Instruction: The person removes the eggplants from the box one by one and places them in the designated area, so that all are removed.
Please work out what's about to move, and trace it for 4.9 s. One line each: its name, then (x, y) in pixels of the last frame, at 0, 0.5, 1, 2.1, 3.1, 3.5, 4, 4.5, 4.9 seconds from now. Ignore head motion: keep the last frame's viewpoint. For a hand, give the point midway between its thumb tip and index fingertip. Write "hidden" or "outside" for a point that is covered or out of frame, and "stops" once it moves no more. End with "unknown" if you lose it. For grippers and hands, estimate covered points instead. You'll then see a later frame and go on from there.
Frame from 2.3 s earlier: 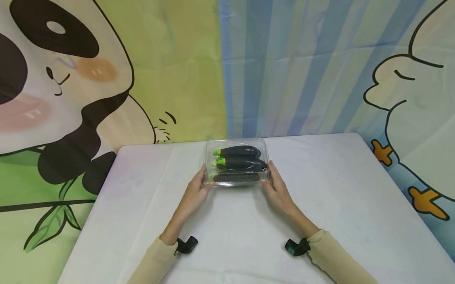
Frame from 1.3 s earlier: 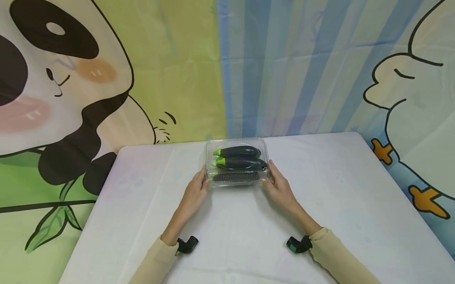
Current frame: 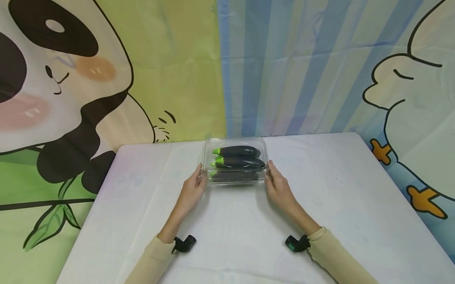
clear plastic clamshell box: (236, 162) (236, 162) (236, 162) (237, 160) (237, 157) (237, 151) (236, 146) stops
right hand: (267, 169) (267, 168) (266, 169) (266, 170) (268, 142) (270, 130) (267, 121) (265, 116) (270, 112)

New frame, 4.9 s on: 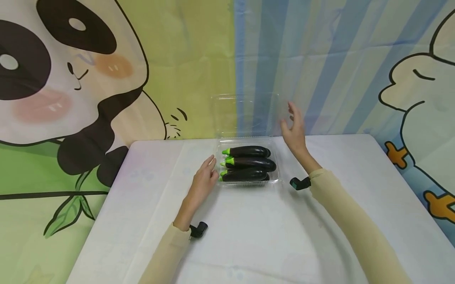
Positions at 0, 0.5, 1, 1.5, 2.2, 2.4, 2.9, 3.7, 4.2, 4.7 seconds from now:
slender dark eggplant: (245, 175) (245, 175) (242, 175) (242, 175) (249, 157) (254, 154) (268, 152) (287, 151) (291, 158) (294, 155)
right hand: (282, 111) (248, 162) (239, 176) (239, 177) (249, 159) (254, 157) (268, 153) (290, 152) (292, 153) (294, 148)

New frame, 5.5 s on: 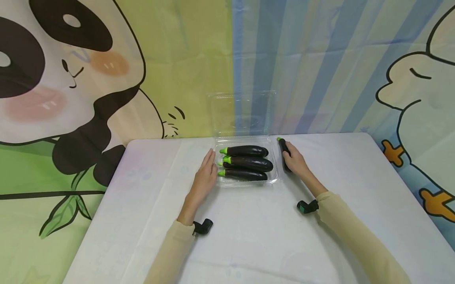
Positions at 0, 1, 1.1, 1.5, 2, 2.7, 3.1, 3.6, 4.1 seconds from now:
right hand: (286, 146) (282, 136) (275, 137) (255, 154) (234, 164) (233, 167) (232, 165) (235, 161) (244, 158)

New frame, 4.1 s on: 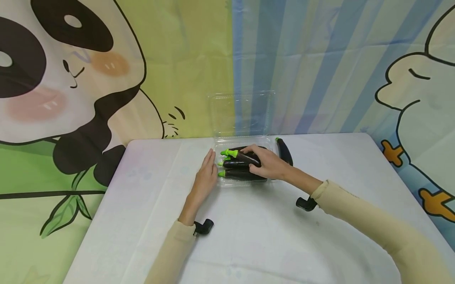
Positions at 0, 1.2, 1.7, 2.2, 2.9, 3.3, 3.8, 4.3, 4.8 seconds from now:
plump dark eggplant: (248, 159) (277, 159) (295, 157) (305, 154) (304, 151) (302, 151) stops
right hand: (244, 158) (276, 154) (295, 155) (304, 150) (306, 146) (305, 147) stops

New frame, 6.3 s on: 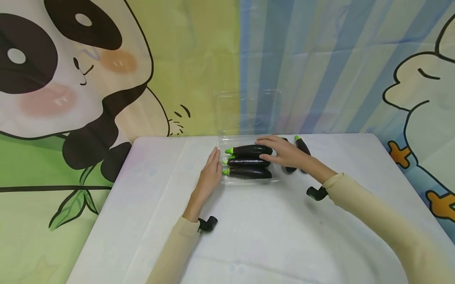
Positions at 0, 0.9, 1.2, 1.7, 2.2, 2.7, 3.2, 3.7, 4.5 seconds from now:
dark eggplant with green stem: (250, 150) (247, 152) (246, 151) (248, 149) (254, 148) (261, 147) (266, 149) (273, 150) (297, 141)
right hand: (257, 150) (237, 154) (236, 153) (238, 151) (248, 148) (257, 147) (264, 148) (270, 150) (298, 142)

